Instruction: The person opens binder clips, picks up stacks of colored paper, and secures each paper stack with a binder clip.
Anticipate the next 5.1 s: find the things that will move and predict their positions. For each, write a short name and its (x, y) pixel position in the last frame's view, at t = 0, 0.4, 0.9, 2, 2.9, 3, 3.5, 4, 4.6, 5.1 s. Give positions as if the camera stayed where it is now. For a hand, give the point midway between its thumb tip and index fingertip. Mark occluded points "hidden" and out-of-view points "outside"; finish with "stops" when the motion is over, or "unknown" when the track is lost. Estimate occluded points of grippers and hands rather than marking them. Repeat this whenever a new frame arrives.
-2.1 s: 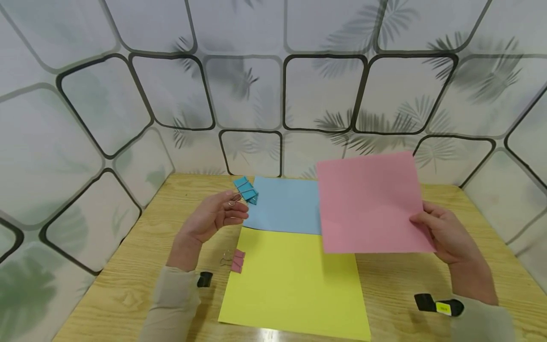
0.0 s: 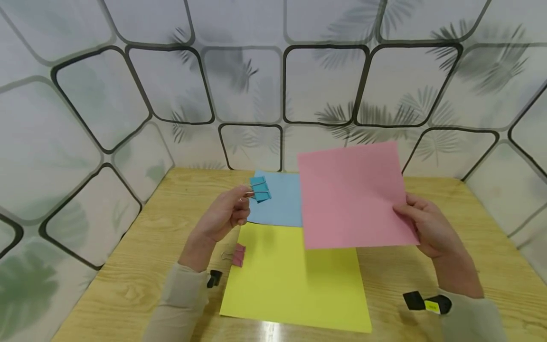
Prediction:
pink paper stack: (355, 197) (349, 201) (349, 199) (346, 200) (336, 204) stops
large teal binder clip: (260, 189) (271, 198) (275, 199) (283, 204) (288, 203) stops
left hand: (251, 193) (258, 202) (264, 202) (271, 205) (277, 205) stops
right hand: (389, 200) (382, 201) (382, 201) (381, 200) (369, 203) stops

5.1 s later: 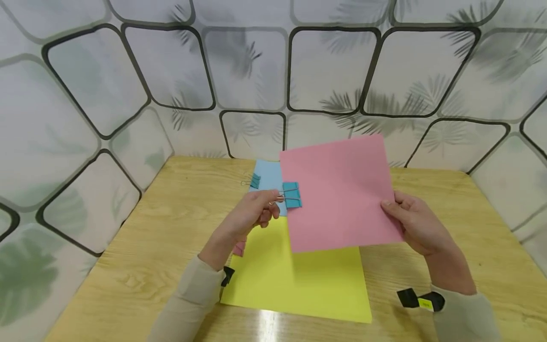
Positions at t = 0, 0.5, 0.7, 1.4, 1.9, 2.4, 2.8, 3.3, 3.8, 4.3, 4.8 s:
pink paper stack: (340, 195) (341, 195) (340, 195) (339, 195) (340, 195) (339, 195) (341, 194) (340, 194) (341, 194) (346, 195) (370, 196)
large teal binder clip: (291, 195) (292, 195) (293, 196) (292, 195) (292, 194) (292, 195) (293, 195) (293, 195) (293, 195) (301, 190) (328, 188)
left hand: (283, 197) (281, 201) (280, 201) (277, 202) (279, 201) (277, 201) (277, 201) (278, 201) (281, 200) (289, 191) (314, 187)
right hand: (377, 198) (377, 198) (375, 198) (375, 198) (375, 197) (372, 198) (374, 197) (374, 197) (374, 198) (379, 203) (404, 210)

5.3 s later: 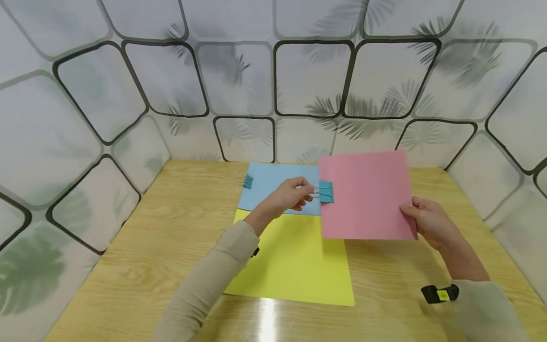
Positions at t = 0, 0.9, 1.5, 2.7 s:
pink paper stack: (367, 196) (388, 206) (398, 209) (397, 215)
large teal binder clip: (327, 192) (348, 202) (359, 204) (362, 212)
left hand: (311, 192) (333, 200) (346, 197) (353, 207)
right hand: (394, 204) (420, 211) (431, 213) (429, 223)

